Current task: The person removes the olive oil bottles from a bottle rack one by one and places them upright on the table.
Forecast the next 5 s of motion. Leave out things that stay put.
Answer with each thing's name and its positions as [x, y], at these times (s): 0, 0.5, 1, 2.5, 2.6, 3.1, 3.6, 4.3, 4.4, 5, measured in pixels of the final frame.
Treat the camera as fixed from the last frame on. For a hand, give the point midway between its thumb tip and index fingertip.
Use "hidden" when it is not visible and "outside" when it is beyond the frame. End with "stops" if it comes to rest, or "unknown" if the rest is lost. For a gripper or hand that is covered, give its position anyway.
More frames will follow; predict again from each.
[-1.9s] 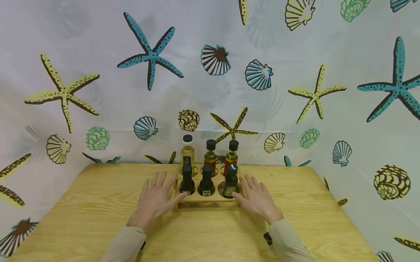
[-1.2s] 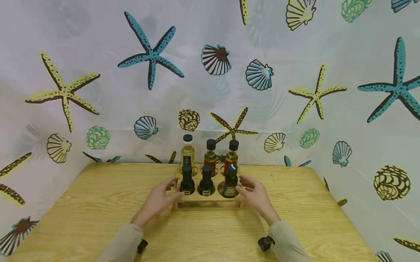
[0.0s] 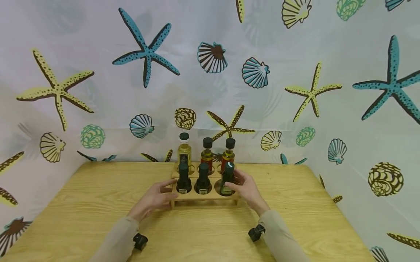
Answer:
green olive oil bottle: [227, 180] [227, 179] [228, 179] [232, 174] [233, 173] [238, 171] [244, 168] [250, 166] stops
right hand: [215, 170] [215, 170] [215, 170] [221, 162] [222, 161] [227, 159] [232, 157] [238, 156] stops

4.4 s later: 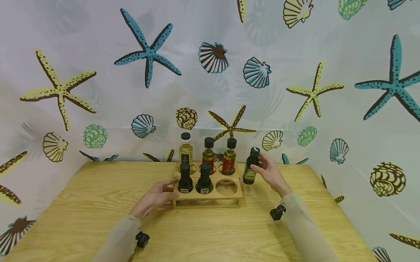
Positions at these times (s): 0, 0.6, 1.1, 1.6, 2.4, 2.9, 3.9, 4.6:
right hand: [240, 155] [239, 155] [240, 154] [239, 154] [240, 154] [241, 155] [223, 164] [210, 168]

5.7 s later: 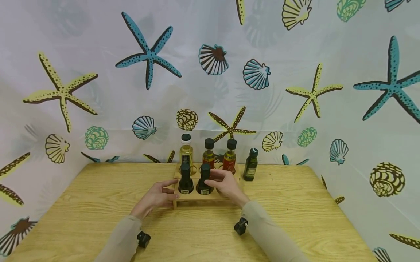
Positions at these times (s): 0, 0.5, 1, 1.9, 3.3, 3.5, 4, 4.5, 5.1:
dark bottle with white label: [205, 180] [205, 181] [205, 180] [209, 173] [232, 171] [235, 170] [243, 170] [251, 171] [258, 175]
right hand: [195, 172] [193, 171] [194, 169] [199, 161] [220, 158] [223, 157] [231, 157] [236, 158] [243, 161]

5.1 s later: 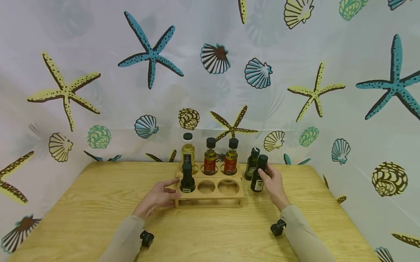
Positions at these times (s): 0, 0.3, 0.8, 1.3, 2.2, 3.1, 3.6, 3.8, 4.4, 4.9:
dark bottle with white label: [259, 175] [262, 176] [266, 175] [269, 171] [271, 168] stops
right hand: [244, 160] [246, 162] [251, 161] [256, 158] [258, 154] [258, 155] [261, 157] [261, 157] [251, 160] [240, 165]

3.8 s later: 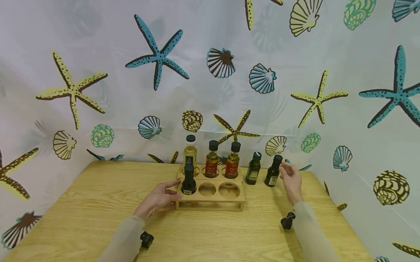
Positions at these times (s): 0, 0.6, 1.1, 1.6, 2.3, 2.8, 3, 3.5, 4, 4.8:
right hand: [263, 161] [252, 164] [241, 168] [229, 172] [212, 174] [199, 175] [195, 175] [187, 175] [182, 173] [179, 171]

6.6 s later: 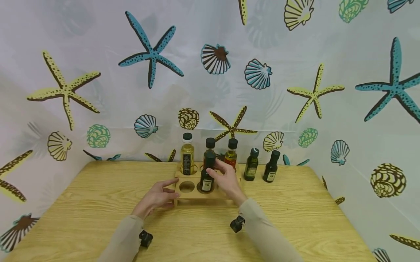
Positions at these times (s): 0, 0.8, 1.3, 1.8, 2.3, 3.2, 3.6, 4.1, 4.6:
dark bottle with white label: [207, 173] [224, 171] [236, 169] [247, 171] [257, 173] [275, 176] [283, 176] [287, 175] [288, 174]
right hand: [198, 160] [212, 157] [224, 155] [234, 157] [243, 160] [259, 161] [267, 161] [271, 161] [274, 160]

